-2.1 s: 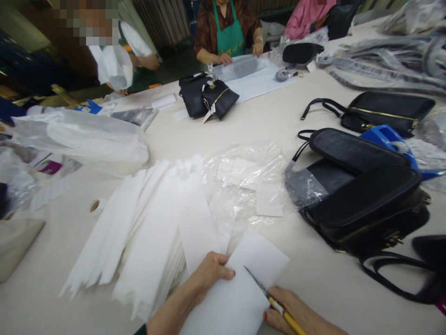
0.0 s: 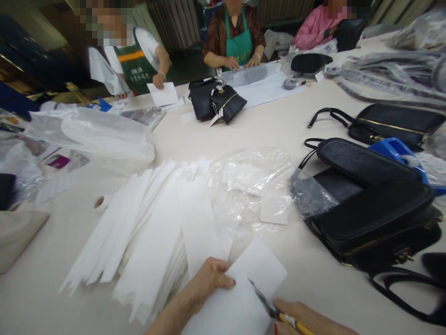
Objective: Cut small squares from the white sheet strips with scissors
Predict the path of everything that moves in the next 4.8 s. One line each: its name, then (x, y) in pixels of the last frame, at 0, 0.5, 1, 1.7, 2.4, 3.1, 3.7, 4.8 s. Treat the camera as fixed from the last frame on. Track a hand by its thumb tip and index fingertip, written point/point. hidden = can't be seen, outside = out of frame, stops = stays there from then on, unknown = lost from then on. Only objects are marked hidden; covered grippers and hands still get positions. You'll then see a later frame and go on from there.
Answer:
yellow-handled scissors: (277, 314) (273, 307) (270, 305) (274, 296) (320, 308) (320, 308) (314, 293) outside
folded white foam sheet: (236, 297) (236, 304) (232, 309) (228, 306) (231, 283) (227, 309) (218, 307) (240, 328)
left hand: (235, 286)/(238, 284) (245, 295)/(245, 293) (240, 292)/(243, 291) (233, 283)/(237, 281) (213, 234)/(212, 231) (211, 326)/(211, 282) (212, 303)/(214, 293) (234, 319)/(241, 304)
right hand: (279, 331)/(264, 322) (271, 327)/(259, 305) (264, 315)/(264, 316) (264, 300)/(269, 303) (249, 284)/(243, 263) (252, 332)/(252, 318) (303, 301)/(299, 282) outside

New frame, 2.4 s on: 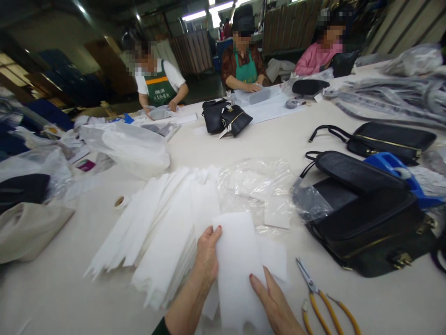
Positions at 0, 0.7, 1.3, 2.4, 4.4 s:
yellow-handled scissors: (318, 296) (318, 296) (318, 297) outside hidden
folded white foam sheet: (238, 272) (235, 296) (227, 289) (246, 308) (255, 331)
left hand: (224, 227)/(222, 227) (220, 308)/(221, 270) (223, 283)/(224, 279) (241, 298)/(247, 290) (253, 321)/(254, 313)
right hand: (254, 272)/(249, 258) (257, 318)/(257, 307) (308, 305)/(304, 287) outside unknown

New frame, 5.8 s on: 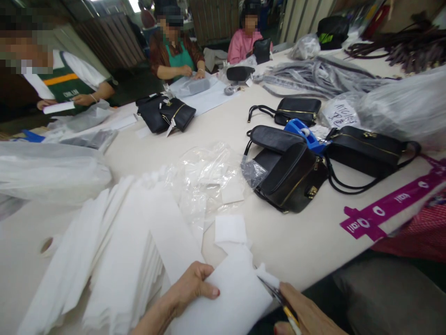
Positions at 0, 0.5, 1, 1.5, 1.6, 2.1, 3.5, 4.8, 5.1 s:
yellow-handled scissors: (284, 308) (280, 303) (285, 309) (283, 306) (283, 305) (281, 299) (296, 287) (233, 293) (209, 304)
folded white foam sheet: (226, 301) (229, 304) (232, 304) (231, 303) (231, 302) (236, 302) (232, 304) (178, 284) (133, 331)
left hand: (222, 297)/(224, 292) (226, 301)/(226, 296) (226, 303)/(227, 296) (226, 302)/(227, 295) (226, 302)/(227, 295) (230, 306)/(232, 299) (229, 297)/(231, 291) (169, 269)/(174, 258) (120, 316)/(127, 298)
right hand: (279, 331)/(267, 288) (268, 316)/(268, 302) (276, 325)/(273, 310) (275, 329)/(275, 311) (275, 328)/(276, 310) (269, 323)/(269, 295) (278, 278)/(279, 282) (242, 296)/(230, 292) (211, 304)/(203, 310)

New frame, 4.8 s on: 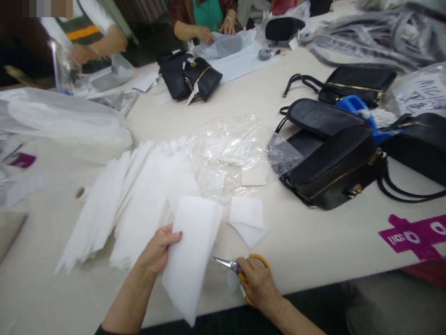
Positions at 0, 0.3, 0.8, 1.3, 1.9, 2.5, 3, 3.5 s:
yellow-handled scissors: (240, 270) (216, 274) (198, 274) (227, 256) (247, 234) (255, 220) (256, 226) (252, 257)
folded white foam sheet: (192, 253) (149, 284) (126, 315) (153, 266) (221, 251) (229, 227) (217, 220) (215, 222)
left hand: (184, 238)/(189, 228) (138, 269)/(144, 254) (110, 300)/(120, 281) (142, 253)/(149, 242) (209, 229)/(212, 229) (218, 242)/(216, 231) (210, 239)/(204, 222) (200, 239)/(200, 219)
right hand: (250, 275)/(237, 269) (218, 274)/(210, 276) (200, 288)/(188, 284) (211, 254)/(213, 248) (233, 224)/(237, 219) (244, 211)/(248, 209) (243, 218)/(247, 210) (246, 275)/(242, 264)

